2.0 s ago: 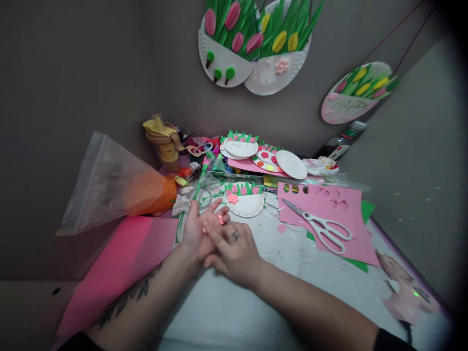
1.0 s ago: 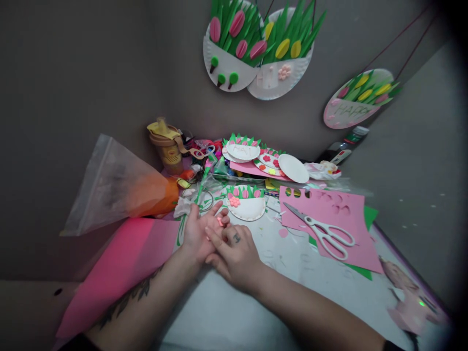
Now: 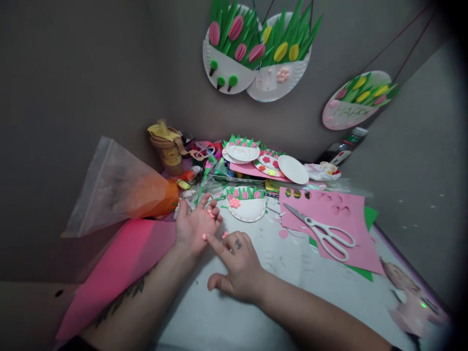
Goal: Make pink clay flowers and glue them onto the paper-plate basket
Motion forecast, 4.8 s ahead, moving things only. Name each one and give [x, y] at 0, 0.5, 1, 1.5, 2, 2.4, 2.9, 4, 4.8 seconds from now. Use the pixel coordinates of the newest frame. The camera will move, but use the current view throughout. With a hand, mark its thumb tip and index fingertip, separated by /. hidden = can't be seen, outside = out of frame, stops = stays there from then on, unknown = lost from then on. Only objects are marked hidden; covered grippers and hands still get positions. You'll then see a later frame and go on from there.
small pink clay ball: [204, 236] [207, 233] [211, 230] [207, 230] [208, 230] [203, 233] [211, 230] [222, 210] [227, 208]
pink clay lump: [211, 214] [215, 217] [218, 219] [215, 217] [220, 220] [214, 216] [217, 219] hidden hidden
left hand: [189, 199]/[212, 197] [191, 201]/[215, 199] [193, 202]/[217, 199] [192, 202]/[217, 199] [193, 200]/[218, 199] [192, 200]/[216, 200] [194, 201]/[219, 199] [223, 207]/[224, 212] [230, 210]/[229, 210]
right hand: [205, 286]/[204, 234] [203, 277]/[206, 230] [209, 261]/[213, 224] [202, 271]/[206, 231] [203, 269]/[207, 229] [201, 273]/[205, 231] [209, 255]/[212, 224] [237, 227]/[233, 224] [241, 225]/[238, 213]

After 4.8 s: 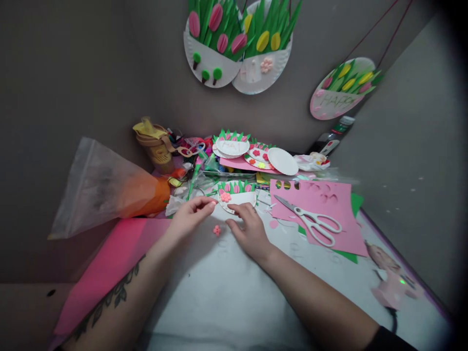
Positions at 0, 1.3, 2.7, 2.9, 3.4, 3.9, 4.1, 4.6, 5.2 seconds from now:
small pink clay ball: [214, 203] [212, 228] [214, 228] [214, 227] hidden hidden hidden hidden hidden
pink clay lump: hidden hidden hidden hidden [203, 223] [213, 226] [219, 225] [218, 226] [215, 234]
left hand: [216, 205]/[216, 204] [211, 226]/[214, 226] [211, 222]/[213, 227] [210, 221]/[213, 226] [195, 207]/[210, 198] [206, 215]/[214, 202] [220, 221]/[221, 233] [218, 221]/[214, 238] [217, 237]/[221, 235]
right hand: [230, 218]/[226, 207] [228, 223]/[223, 216] [224, 228]/[216, 230] [225, 227]/[217, 229] [225, 224]/[218, 216] [218, 228]/[213, 225] [223, 224]/[219, 222] [221, 226]/[214, 223] [221, 237]/[213, 234]

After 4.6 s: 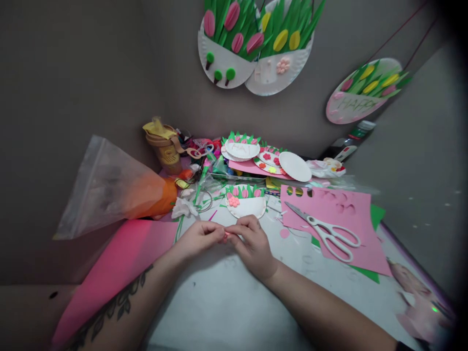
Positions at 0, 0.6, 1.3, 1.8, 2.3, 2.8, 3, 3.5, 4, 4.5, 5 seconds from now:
pink clay lump: [227, 234] [224, 242] [220, 252] [206, 229] [212, 224] [217, 221] [219, 220] [213, 225] [214, 226] [211, 222] [212, 221]
small pink clay ball: hidden hidden hidden [229, 229] [238, 233] [238, 233] [237, 231] [220, 241] [212, 241] [204, 241] hidden
left hand: [228, 229]/[222, 246] [227, 246]/[230, 244] [220, 249]/[216, 258] [209, 219]/[206, 222] [222, 220]/[219, 220] [220, 218]/[219, 221] [218, 217]/[220, 215] [215, 214]/[218, 209] [187, 206]/[214, 205] [180, 206]/[207, 203] [179, 207]/[204, 201]
right hand: [231, 233]/[223, 231] [230, 246]/[223, 243] [231, 251]/[228, 253] [235, 232]/[230, 230] [231, 235]/[237, 236] [233, 233]/[234, 238] [234, 232]/[231, 228] [227, 243]/[220, 241] [207, 265]/[199, 248] [202, 269]/[202, 239] [201, 281]/[198, 243]

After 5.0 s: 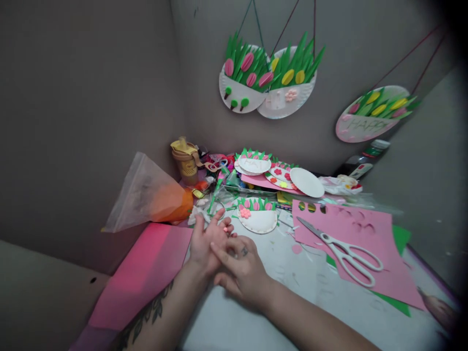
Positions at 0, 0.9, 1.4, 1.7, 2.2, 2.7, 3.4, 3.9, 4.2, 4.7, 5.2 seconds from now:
right hand: [215, 282]/[214, 247] [214, 280]/[213, 247] [209, 291]/[209, 253] [208, 295]/[209, 253] [209, 286]/[213, 243] [207, 288]/[212, 244] [209, 287]/[212, 248] [214, 275]/[212, 247] [220, 267]/[218, 240] [216, 271]/[215, 243] [213, 280]/[213, 245]

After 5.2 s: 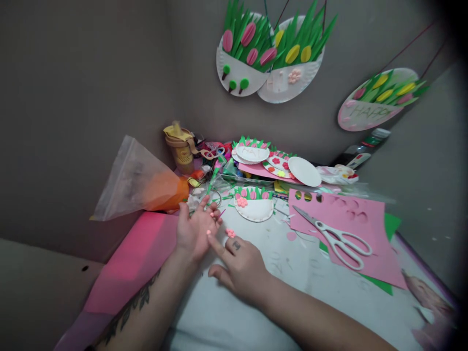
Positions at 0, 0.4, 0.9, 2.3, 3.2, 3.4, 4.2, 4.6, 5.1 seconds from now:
pink clay lump: [213, 214] [219, 218] [216, 217] [219, 218] [219, 219] [223, 220] [220, 220] [219, 221] [224, 221]
left hand: [185, 202]/[210, 198] [189, 200]/[216, 198] [190, 201]/[214, 198] [191, 201]/[215, 200] [192, 202]/[217, 201] [190, 203]/[217, 200] [190, 204]/[215, 202] [191, 204]/[216, 203] [196, 203]/[220, 202]
right hand: [208, 267]/[209, 233] [203, 272]/[206, 233] [204, 266]/[210, 228] [201, 271]/[209, 231] [201, 276]/[208, 231] [199, 282]/[206, 233] [199, 280]/[205, 234] stops

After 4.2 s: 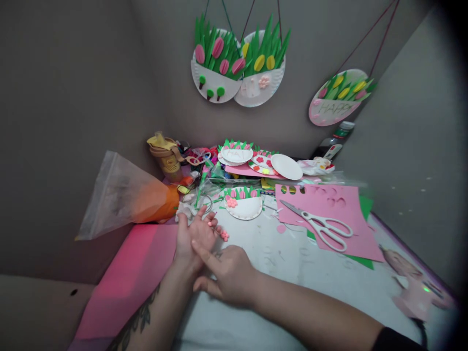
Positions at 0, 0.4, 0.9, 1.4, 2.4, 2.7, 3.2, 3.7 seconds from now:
small pink clay ball: [199, 238] [199, 238] [198, 241] [196, 243] [225, 229] [228, 229] [219, 224] [219, 237]
left hand: [180, 212]/[204, 206] [181, 211]/[205, 207] [186, 210]/[209, 206] [184, 211]/[207, 207] [210, 212]/[218, 214] [227, 225]/[232, 232] [221, 224]/[220, 224] [219, 240]/[216, 240]
right hand: [194, 285]/[197, 239] [197, 282]/[200, 239] [197, 284]/[199, 239] [196, 287]/[197, 242] [225, 231]/[222, 228] [229, 232]/[227, 228] [231, 227]/[231, 218] [233, 225]/[229, 220]

